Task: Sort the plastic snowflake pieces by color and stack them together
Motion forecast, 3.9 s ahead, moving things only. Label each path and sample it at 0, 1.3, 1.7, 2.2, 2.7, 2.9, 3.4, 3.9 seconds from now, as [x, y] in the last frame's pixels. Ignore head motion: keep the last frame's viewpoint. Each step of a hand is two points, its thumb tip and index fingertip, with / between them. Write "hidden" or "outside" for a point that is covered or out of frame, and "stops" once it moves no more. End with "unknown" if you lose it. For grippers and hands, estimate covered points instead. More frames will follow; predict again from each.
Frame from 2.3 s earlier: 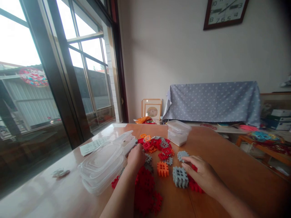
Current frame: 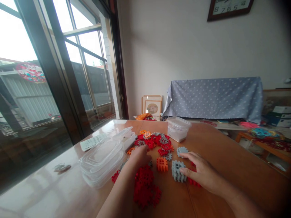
gray solid snowflake piece: hidden [174, 159] [179, 160] [176, 158] [181, 151] stops
left hand: [148, 158]/[149, 154] [171, 150]/[174, 149] [176, 154]/[176, 149] [175, 152]/[172, 150] [160, 143]/[159, 143] [162, 143]/[159, 144] [162, 144]/[160, 145] [162, 144]/[160, 146]
right hand: [182, 169]/[180, 156] [177, 168]/[176, 150] [181, 166]/[177, 149] [179, 164]/[175, 149] [189, 153]/[186, 144] [186, 153]/[182, 145] [188, 159]/[178, 141] [184, 159]/[175, 145]

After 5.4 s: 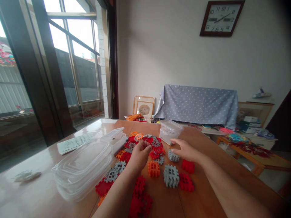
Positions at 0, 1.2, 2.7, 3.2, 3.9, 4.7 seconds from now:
left hand: [153, 147]/[151, 148] [152, 178]/[154, 164] [152, 177]/[155, 163] [149, 169]/[151, 156] [139, 157]/[141, 149] [143, 160]/[143, 153]
right hand: [173, 151]/[170, 140] [195, 174]/[192, 171] [193, 161]/[190, 159] [191, 163]/[188, 161] [187, 164]/[184, 163] [185, 164]/[180, 161]

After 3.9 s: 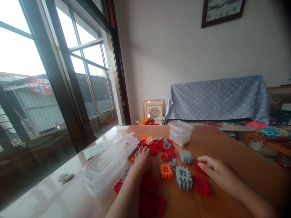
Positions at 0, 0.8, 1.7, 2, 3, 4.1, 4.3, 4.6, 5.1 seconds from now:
red lattice snowflake piece: hidden hidden [157, 143] [160, 169] outside [199, 178] stops
left hand: [150, 159]/[152, 151] [155, 162]/[154, 155] [156, 144]/[154, 141] [162, 177]/[155, 164] outside outside outside outside outside
right hand: [199, 165]/[197, 164] [196, 165]/[192, 162] [204, 155]/[199, 148] [188, 191]/[183, 172] outside/[180, 206] [207, 192]/[198, 171] [206, 191]/[197, 170] [206, 192]/[196, 168] [206, 193]/[198, 173]

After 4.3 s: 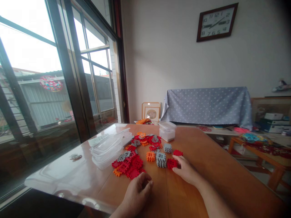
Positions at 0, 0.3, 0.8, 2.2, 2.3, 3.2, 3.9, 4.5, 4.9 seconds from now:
left hand: [153, 183]/[151, 183] [154, 183]/[151, 185] [152, 183]/[151, 185] [152, 184]/[151, 185] [151, 184]/[151, 185] [152, 184]/[151, 186] [147, 184]/[148, 183] [133, 184]/[130, 173] [128, 172]/[130, 176]
right hand: [175, 167]/[172, 155] [175, 169]/[172, 155] [175, 169]/[173, 158] [176, 174]/[173, 161] [175, 173]/[172, 161] [174, 173]/[174, 158] [170, 164]/[171, 163] [150, 180]/[152, 186] [151, 181]/[152, 186]

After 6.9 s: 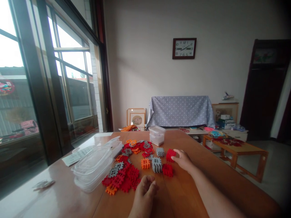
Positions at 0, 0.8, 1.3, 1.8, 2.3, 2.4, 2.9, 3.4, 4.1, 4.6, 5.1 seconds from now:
red solid snowflake piece: hidden hidden hidden hidden [132, 192] [131, 191] [134, 186] [139, 184] [148, 174] [172, 150] [171, 154]
red lattice snowflake piece: hidden hidden hidden [139, 187] [143, 190] [143, 189] hidden hidden [144, 177] stops
left hand: [157, 181]/[155, 182] [156, 181]/[155, 183] [152, 181]/[150, 181] [133, 189]/[134, 185] [128, 198]/[131, 193] [130, 198]/[130, 190] [133, 200]/[131, 181] [137, 185]/[135, 181] [137, 180]/[136, 179] [142, 181]/[140, 182] [142, 180]/[141, 181]
right hand: [173, 157]/[173, 150] [173, 156]/[173, 149] [156, 170]/[154, 172] [147, 181]/[149, 188] [145, 186]/[149, 194] [143, 190]/[149, 199] [144, 188]/[142, 182] [146, 187]/[144, 175] [152, 183]/[151, 168] [172, 154]/[174, 149] [173, 157]/[174, 150]

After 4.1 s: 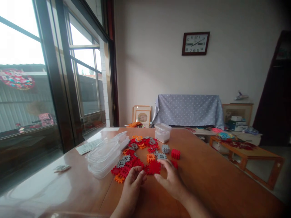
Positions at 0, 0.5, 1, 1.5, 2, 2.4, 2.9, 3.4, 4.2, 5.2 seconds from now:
red solid snowflake piece: [154, 167] [178, 147] [176, 151] [176, 151] [175, 151] [175, 151] [175, 151] [175, 151] [178, 153] [177, 152]
right hand: [158, 175]/[158, 161] [178, 151]/[179, 146] [178, 154]/[179, 147] [177, 154]/[177, 148] [177, 159]/[177, 145] [179, 159]/[175, 146] [179, 159]/[174, 147] [179, 159]/[173, 150] [183, 161]/[175, 150] [179, 152]/[178, 146]

